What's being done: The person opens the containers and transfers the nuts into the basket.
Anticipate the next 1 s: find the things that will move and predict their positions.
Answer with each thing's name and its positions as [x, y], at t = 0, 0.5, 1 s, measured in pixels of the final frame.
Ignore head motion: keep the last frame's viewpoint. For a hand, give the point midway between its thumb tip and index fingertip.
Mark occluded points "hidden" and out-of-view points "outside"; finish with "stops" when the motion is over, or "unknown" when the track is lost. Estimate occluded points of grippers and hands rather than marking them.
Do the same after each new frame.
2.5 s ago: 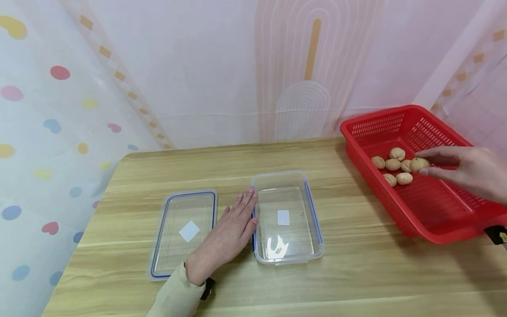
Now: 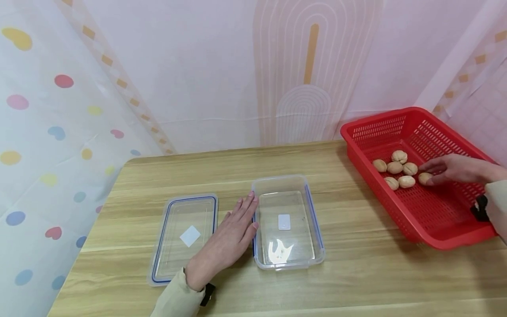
right hand: [409, 177] [410, 171] [415, 154]

